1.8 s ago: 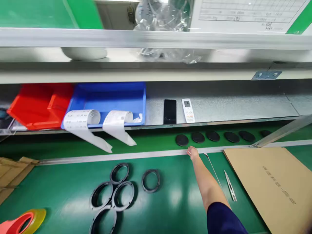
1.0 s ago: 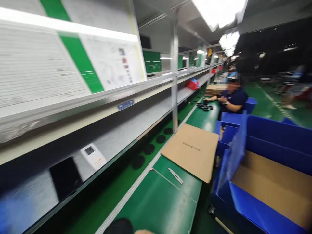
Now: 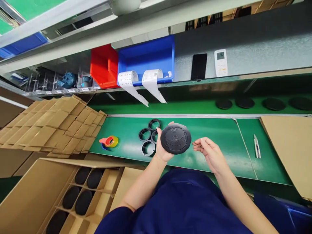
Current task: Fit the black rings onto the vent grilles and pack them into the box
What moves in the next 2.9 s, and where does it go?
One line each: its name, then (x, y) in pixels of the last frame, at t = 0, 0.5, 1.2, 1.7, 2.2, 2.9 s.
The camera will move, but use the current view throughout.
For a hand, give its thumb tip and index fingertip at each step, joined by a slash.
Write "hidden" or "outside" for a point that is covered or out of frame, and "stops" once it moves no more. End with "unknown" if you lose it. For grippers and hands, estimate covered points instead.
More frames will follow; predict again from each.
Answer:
round black vent grille: (175, 138) (186, 146) (195, 156) (196, 157) (195, 157) (185, 154)
left hand: (158, 129)/(172, 124) (169, 133)/(182, 129) (178, 140)/(191, 137) (179, 142)/(191, 138) (179, 143)/(190, 140) (172, 144)/(182, 142)
right hand: (201, 142)/(196, 146) (203, 145)/(199, 148) (216, 145)/(208, 143) (205, 155)/(195, 149) (207, 144)/(195, 147) (196, 150)/(186, 146)

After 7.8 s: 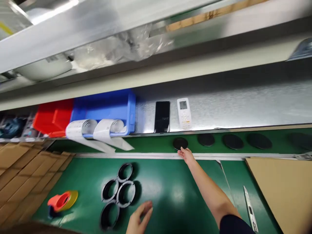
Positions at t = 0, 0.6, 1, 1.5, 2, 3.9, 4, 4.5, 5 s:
round black vent grille: (180, 144) (130, 227) outside outside outside (141, 201) stops
round black vent grille: (206, 139) (206, 139) (206, 139) (206, 139) (206, 139) (184, 146) (169, 164) outside outside
left hand: (153, 208)/(153, 202) (101, 218)/(135, 193) outside/(123, 216) outside/(121, 227) outside unknown
right hand: (180, 147)/(181, 150) (153, 212)/(150, 208) outside outside outside (181, 150)/(184, 153) (168, 171)/(172, 173) outside/(144, 233) outside

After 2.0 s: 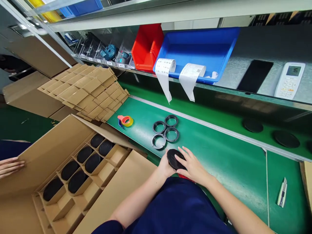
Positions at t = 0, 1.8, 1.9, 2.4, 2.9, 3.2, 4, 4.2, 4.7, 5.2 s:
round black vent grille: (176, 159) (181, 140) stops
round black vent grille: (253, 124) (229, 120) (213, 127) (197, 155) (200, 169) (199, 167) (160, 144) stops
right hand: (177, 172)/(174, 155) (232, 119)/(233, 123) (221, 127)/(221, 131) (221, 150)/(212, 147) (224, 166)/(207, 162) (226, 163)/(207, 161) (157, 153)/(160, 137) (154, 148)/(157, 134) (151, 145)/(153, 136) unknown

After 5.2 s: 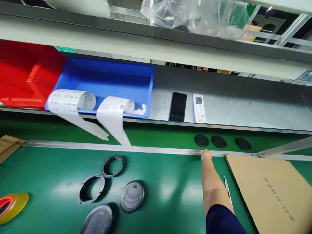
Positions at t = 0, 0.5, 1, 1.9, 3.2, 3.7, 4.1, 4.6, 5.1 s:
round black vent grille: (202, 140) (181, 149) (161, 227) outside (88, 195) (92, 196) (96, 196) stops
round black vent grille: (219, 142) (219, 142) (219, 142) (219, 142) (219, 142) (219, 142) (198, 138) (160, 208) (168, 232)

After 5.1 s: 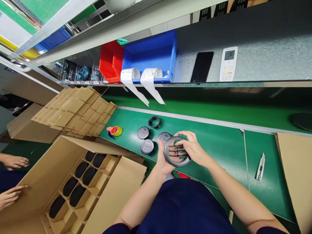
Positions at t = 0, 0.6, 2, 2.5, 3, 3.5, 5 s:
round black vent grille: (165, 138) (165, 138) (165, 138) (165, 138) (165, 138) (165, 138) (130, 163)
round black vent grille: (147, 146) (147, 146) (149, 147) (68, 217) (60, 222) (60, 220) (32, 228)
round black vent grille: (143, 133) (143, 133) (143, 133) (143, 133) (143, 133) (143, 133) (110, 177)
round black vent grille: (177, 151) (168, 151) (156, 125) (132, 151) (100, 189) (102, 170) (94, 173)
left hand: (159, 139)/(178, 136) (156, 142)/(170, 143) (156, 152)/(148, 144) (79, 210)/(55, 222) (69, 213)/(58, 218) (64, 214)/(61, 216) (117, 181)/(105, 171)
right hand: (184, 143)/(175, 146) (172, 163)/(166, 151) (152, 129)/(152, 120) unknown

